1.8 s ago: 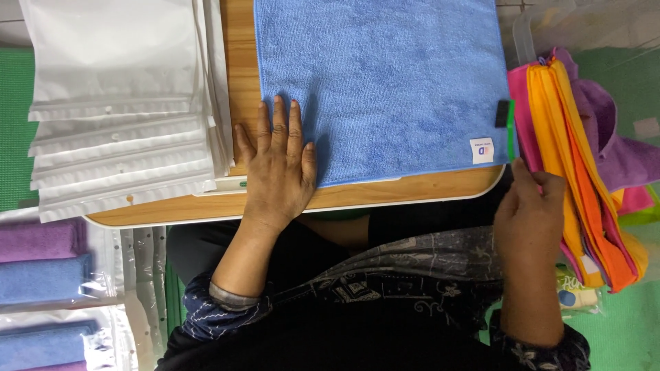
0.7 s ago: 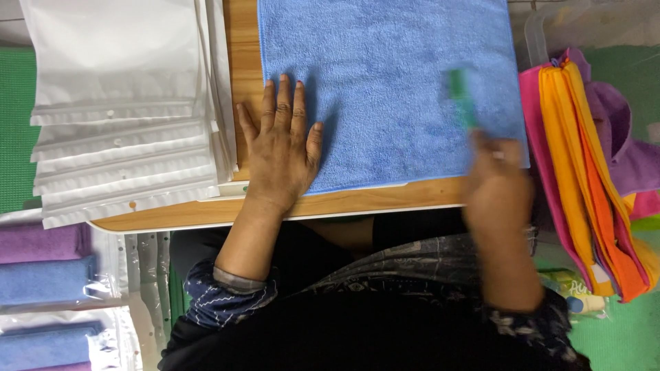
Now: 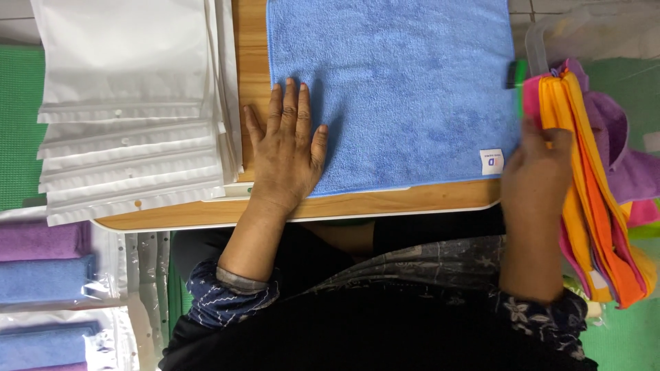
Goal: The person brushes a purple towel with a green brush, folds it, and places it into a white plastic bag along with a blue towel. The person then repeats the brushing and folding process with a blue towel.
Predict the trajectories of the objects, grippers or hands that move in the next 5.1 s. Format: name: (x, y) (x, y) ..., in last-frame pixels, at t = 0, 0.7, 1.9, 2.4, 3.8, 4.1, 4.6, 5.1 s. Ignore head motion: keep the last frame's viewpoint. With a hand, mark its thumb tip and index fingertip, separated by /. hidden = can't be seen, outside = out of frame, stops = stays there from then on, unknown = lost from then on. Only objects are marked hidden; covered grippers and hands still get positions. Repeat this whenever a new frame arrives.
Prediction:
green brush: (520, 93) (535, 84) (526, 88) (469, 83) (515, 44) (321, 60) (403, 12) (313, 13)
blue towel with white label: (394, 72) (396, 72) (387, 95) (387, 96) (387, 98) (389, 97) (387, 92) (387, 90)
left hand: (324, 125)/(303, 84) (325, 128)/(304, 86) (333, 108)/(305, 61) (331, 107)/(300, 61) (333, 75)/(296, 31) stops
right hand: (519, 146)/(520, 117) (532, 140)/(532, 105) (527, 148)/(522, 114) (481, 141)/(476, 106) (521, 93)/(514, 60) (377, 109)/(361, 87) (436, 57)/(431, 54) (382, 49)/(351, 27)

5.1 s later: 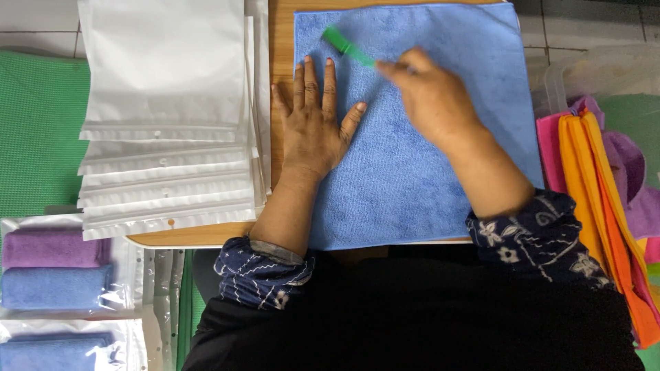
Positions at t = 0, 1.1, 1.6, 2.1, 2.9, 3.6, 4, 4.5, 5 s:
green brush: (348, 47) (434, 50) (371, 106) (530, 114) (394, 165) (374, 205) (546, 185) (533, 189) (390, 165)
left hand: (364, 108)/(330, 62) (365, 109)/(333, 63) (368, 139)/(333, 95) (353, 155)/(320, 109) (352, 153)/(319, 108) (351, 154)/(320, 109) (354, 153)/(324, 108) (353, 155)/(324, 109) (352, 156)/(318, 109)
right hand: (410, 83)/(382, 62) (474, 105)/(453, 66) (421, 161)/(402, 129) (530, 168)/(531, 137) (428, 222)/(419, 198) (425, 255)/(411, 236) (548, 241)/(543, 215) (546, 247)/(540, 222) (426, 209)/(421, 199)

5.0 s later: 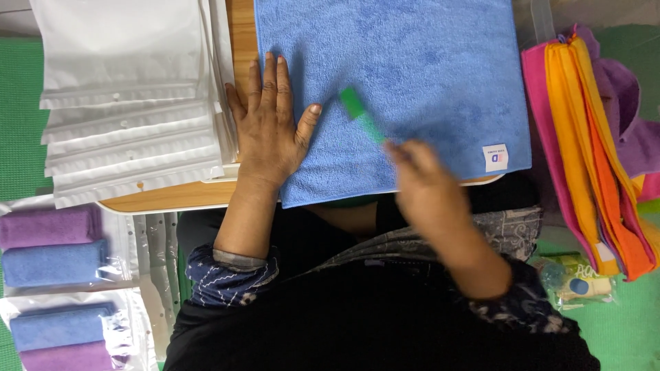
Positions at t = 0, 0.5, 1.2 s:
green brush: (363, 115) (328, 125) (323, 109)
right hand: (402, 159)/(398, 149) (373, 169)/(356, 150) (377, 153)/(358, 127)

